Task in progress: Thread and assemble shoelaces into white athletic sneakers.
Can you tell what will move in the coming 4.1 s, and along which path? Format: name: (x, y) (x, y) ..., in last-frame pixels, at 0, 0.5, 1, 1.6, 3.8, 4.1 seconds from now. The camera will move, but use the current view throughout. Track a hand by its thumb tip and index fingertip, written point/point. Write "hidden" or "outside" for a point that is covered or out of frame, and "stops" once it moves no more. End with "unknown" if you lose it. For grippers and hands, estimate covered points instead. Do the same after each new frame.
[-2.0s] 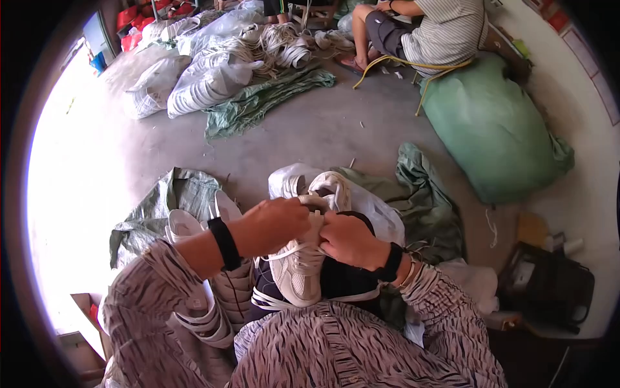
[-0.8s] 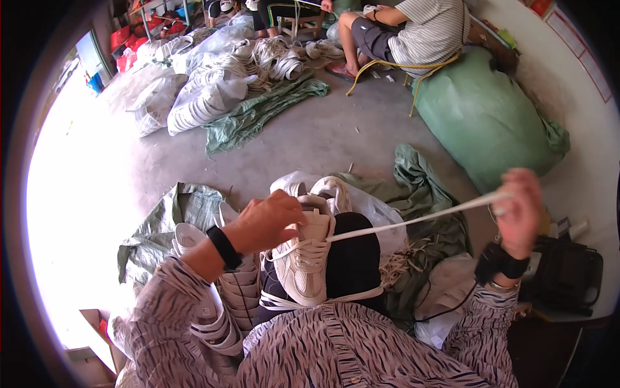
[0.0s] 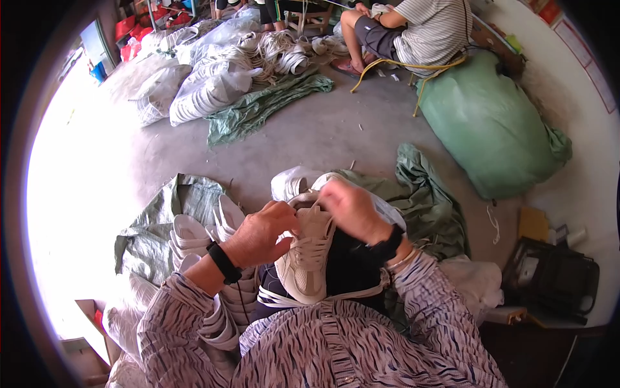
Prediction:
white flat shoelace: (312, 238) (318, 246) (371, 225) (330, 232) (306, 237) (306, 236)
left hand: (291, 241)/(293, 230) (296, 246)/(293, 234) (317, 224)/(316, 215) (175, 151)/(183, 151) (284, 226)/(284, 233) (295, 230)/(299, 218)
right hand: (325, 196)/(325, 195) (347, 258)/(350, 270) (568, 189)/(569, 191) (506, 219)/(501, 217) (331, 234)/(329, 229) (338, 236)/(334, 226)

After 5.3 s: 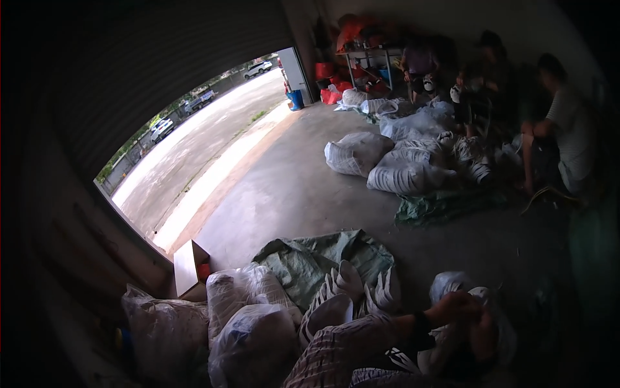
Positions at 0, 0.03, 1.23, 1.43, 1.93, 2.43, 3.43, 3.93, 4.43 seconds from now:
white sneaker upper: (448, 339) (448, 340) (447, 328) stops
white flat shoelace: hidden hidden (457, 315) (453, 317) (449, 322) (452, 322) (456, 324) (456, 322) (453, 327)
left hand: (474, 311)/(475, 308) (475, 311)/(475, 308) (409, 253)/(416, 251) (370, 230)/(380, 227) (433, 295)/(431, 294) (436, 309)/(436, 310) (443, 307)/(442, 307) (442, 308)/(440, 311) (439, 312)/(435, 318)
right hand: (470, 311)/(471, 300) (470, 312)/(470, 301) (498, 318)/(498, 317) (484, 323)/(484, 321) (471, 330)/(473, 330) (468, 329)/(471, 325) (489, 285)/(487, 288) (468, 343)/(464, 337) (459, 347)/(453, 354)

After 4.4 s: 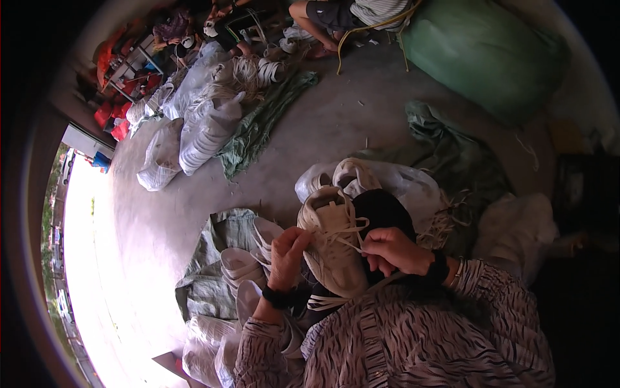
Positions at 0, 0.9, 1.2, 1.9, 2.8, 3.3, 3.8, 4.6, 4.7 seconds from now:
white sneaker upper: (331, 241) (331, 245) (332, 247) (333, 239) (298, 260) (305, 257) (274, 264) (301, 230) (302, 229)
white flat shoelace: (337, 234) (326, 237) (326, 241) (335, 231) (297, 259) (300, 253) (247, 272) (290, 220) (288, 213)
white sneaker upper: hidden hidden hidden hidden hidden hidden (319, 254) (338, 235) (347, 228)
left hand: (308, 234)/(312, 241) (311, 227)/(308, 234) (311, 224)/(309, 232) (313, 229)/(315, 229) (259, 230)/(263, 219) (269, 227)/(277, 222) (273, 251)/(266, 234) (288, 221)/(288, 208) (275, 222)/(278, 209)
right hand: (364, 245)/(366, 254) (324, 216)/(318, 216) (326, 216)/(324, 215) (353, 217)/(359, 213) (314, 238)/(317, 235) (324, 225)/(315, 218) (311, 211)/(313, 203) (337, 194)/(323, 180) (344, 191)/(330, 177)

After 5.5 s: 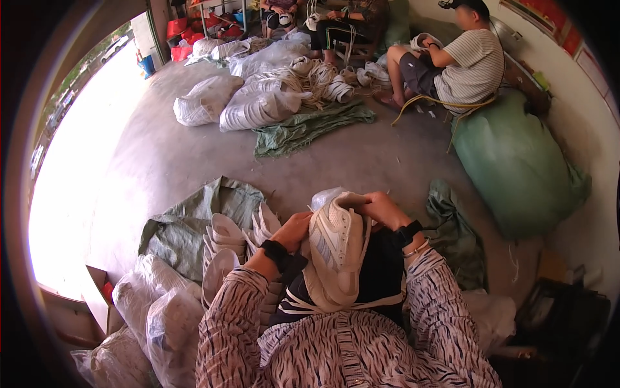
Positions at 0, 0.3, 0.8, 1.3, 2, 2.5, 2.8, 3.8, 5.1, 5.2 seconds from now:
white sneaker upper: (337, 250) (336, 253) (334, 261) (338, 262) (344, 263) (347, 264) (346, 262) (349, 259) (336, 255) (336, 255)
left hand: (319, 218)/(328, 219) (322, 216)/(320, 208) (343, 258)/(340, 213) (345, 262)/(347, 218) (340, 254)/(346, 216) (345, 256)/(351, 217) (346, 253)/(351, 215) (348, 257)/(353, 220) (302, 319)/(306, 306) (299, 322)/(301, 318)
right hand: (353, 205)/(353, 207) (360, 208)/(362, 207) (364, 232)/(366, 225) (373, 241)/(370, 232) (372, 241)/(373, 232) (373, 245)/(377, 237) (373, 269)/(374, 259) (367, 279)/(364, 274) (369, 310)/(371, 305) (369, 318)/(370, 314)

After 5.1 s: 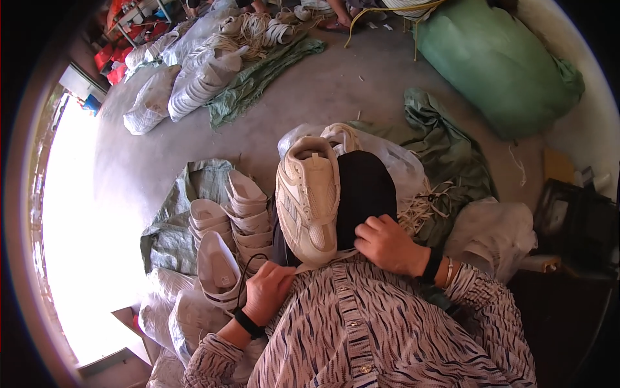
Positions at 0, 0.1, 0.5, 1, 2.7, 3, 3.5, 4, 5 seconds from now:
white flat shoelace: (325, 262) (321, 267) (318, 272) (378, 206) (327, 219) (328, 218) (324, 226) (331, 218) (323, 216)
left hand: (294, 280)/(291, 265) (291, 285)/(291, 280) (295, 286)/(294, 279) (287, 250)/(288, 250) (312, 217)/(296, 207) stops
right hand: (361, 251)/(362, 246) (364, 260)/(365, 256) (347, 281)/(332, 261) (460, 169)/(459, 175) (336, 218)/(338, 214) (335, 219)/(339, 214) (328, 222)/(331, 221) (337, 217)/(341, 215) (329, 214)/(332, 211)

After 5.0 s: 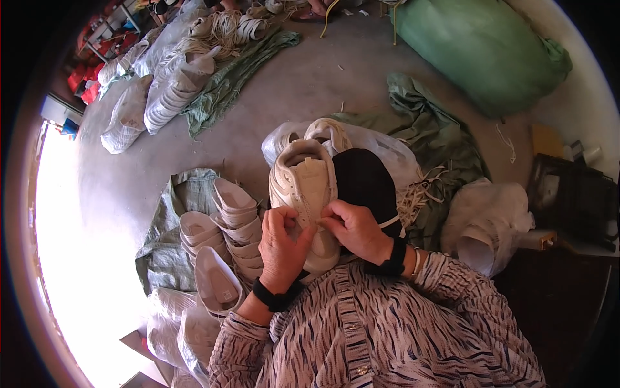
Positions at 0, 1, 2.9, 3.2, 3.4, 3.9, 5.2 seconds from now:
white flat shoelace: (318, 222) (320, 227) (281, 250) (264, 261) (282, 240) (333, 230) (341, 217)
left hand: (309, 228)/(291, 216) (304, 232)/(304, 227) outside (101, 332)/(102, 330) (180, 232)/(184, 223) (325, 208)/(320, 206) (315, 187)/(319, 192)

